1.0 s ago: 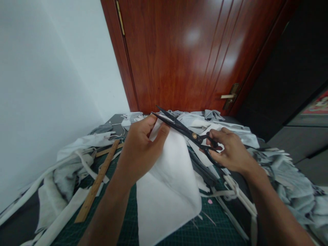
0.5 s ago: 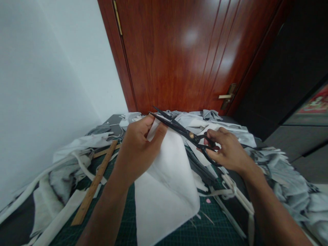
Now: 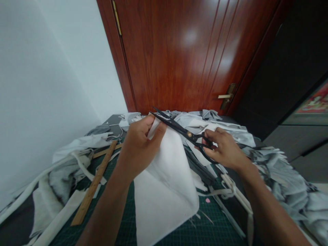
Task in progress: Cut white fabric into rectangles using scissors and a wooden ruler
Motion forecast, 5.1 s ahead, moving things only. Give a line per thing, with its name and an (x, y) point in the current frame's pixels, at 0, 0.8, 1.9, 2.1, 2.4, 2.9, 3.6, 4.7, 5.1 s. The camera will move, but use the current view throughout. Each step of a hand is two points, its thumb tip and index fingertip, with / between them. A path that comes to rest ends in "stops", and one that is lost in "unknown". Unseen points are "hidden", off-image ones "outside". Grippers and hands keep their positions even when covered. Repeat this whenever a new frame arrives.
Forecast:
black tailor scissors: (190, 135) (187, 133) (209, 124) (195, 128) (187, 132) stops
left hand: (164, 124)/(162, 136) (167, 122)/(166, 131) (178, 129)/(178, 136) (172, 124)/(171, 131) (170, 123)/(171, 129) (170, 122)/(172, 127) (170, 124)/(173, 130) (171, 124)/(172, 131) (170, 125)/(168, 135)
right hand: (202, 147)/(206, 146) (197, 145)/(204, 145) (182, 140)/(190, 147) (183, 144)/(194, 147) (187, 144)/(197, 144) (197, 142)/(203, 139) (195, 142)/(204, 142) (192, 141)/(204, 145) (193, 140)/(205, 145)

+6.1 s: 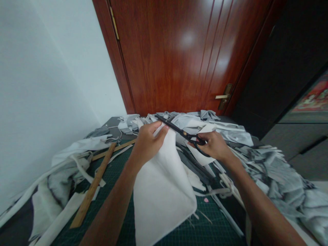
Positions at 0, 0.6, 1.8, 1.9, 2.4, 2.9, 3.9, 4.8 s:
left hand: (167, 126)/(164, 136) (167, 126)/(171, 131) (166, 126)/(171, 130) (166, 126)/(170, 130) (166, 126)/(170, 131) (167, 126)/(165, 136) (166, 124)/(170, 129) (164, 125)/(160, 137)
right hand: (189, 142)/(201, 147) (192, 143)/(202, 146) (199, 141)/(204, 143) (200, 141)/(203, 142) (198, 141)/(202, 143) (195, 141)/(201, 145) (193, 144)/(202, 144) (197, 141)/(202, 141)

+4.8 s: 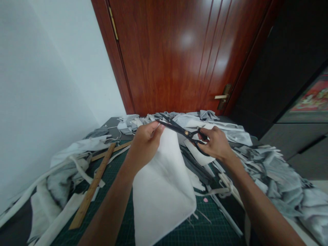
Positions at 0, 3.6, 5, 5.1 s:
black tailor scissors: (186, 133) (177, 159) (176, 163) (174, 165)
large white fabric piece: (163, 184) (148, 181) stops
left hand: (163, 125)/(159, 137) (141, 113)/(138, 137) (131, 111)/(132, 140) (132, 112)/(135, 139)
right hand: (196, 141)/(201, 141) (178, 185)/(181, 196) (175, 186)/(179, 194) (174, 190)/(178, 194)

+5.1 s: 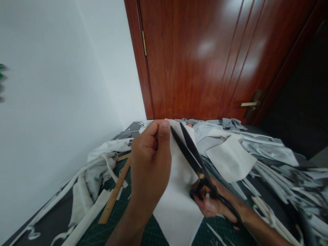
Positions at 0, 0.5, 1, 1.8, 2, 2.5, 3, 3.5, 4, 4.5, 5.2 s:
black tailor scissors: (202, 176) (205, 176) (208, 180) (211, 183) (209, 183) (209, 181) (210, 184) (210, 184) (212, 188) (209, 189) (211, 183)
large white fabric piece: (180, 188) (182, 188) (184, 188) (187, 190) (187, 190) (186, 189) (187, 189) (187, 190) (192, 189) stops
left hand: (172, 119)/(171, 146) (178, 119)/(181, 132) (182, 119)/(183, 138) (183, 123)/(185, 145) (182, 123)/(183, 146) (179, 124)/(182, 146) (180, 123)/(183, 143) (181, 123)/(186, 139) (182, 127)/(191, 143) (184, 126)/(196, 141) (190, 128)/(194, 146)
right hand: (207, 204)/(206, 209) (208, 204)/(207, 213) (217, 220)/(212, 228) (218, 218)/(209, 227) (218, 220)/(212, 231) (217, 222)/(211, 231) (226, 228)/(213, 229) (218, 223)/(213, 231) (215, 226)/(209, 236) (212, 231)/(211, 240) (213, 218)/(215, 234)

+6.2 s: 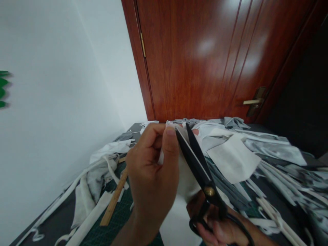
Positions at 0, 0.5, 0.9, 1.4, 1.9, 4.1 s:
black tailor scissors: (209, 191) (209, 192) (207, 190) (205, 187) (210, 193) (210, 199)
left hand: (177, 124)/(187, 138) (175, 126)/(186, 142) (174, 127)/(186, 141) (176, 129)/(186, 145) (171, 127)/(180, 142) (179, 128)/(188, 143)
right hand: (216, 231)/(213, 240) outside/(179, 232) unknown

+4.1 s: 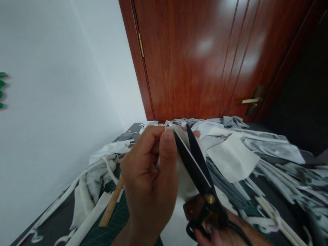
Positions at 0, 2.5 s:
right hand: (201, 230)/(203, 233) (214, 242)/(201, 240)

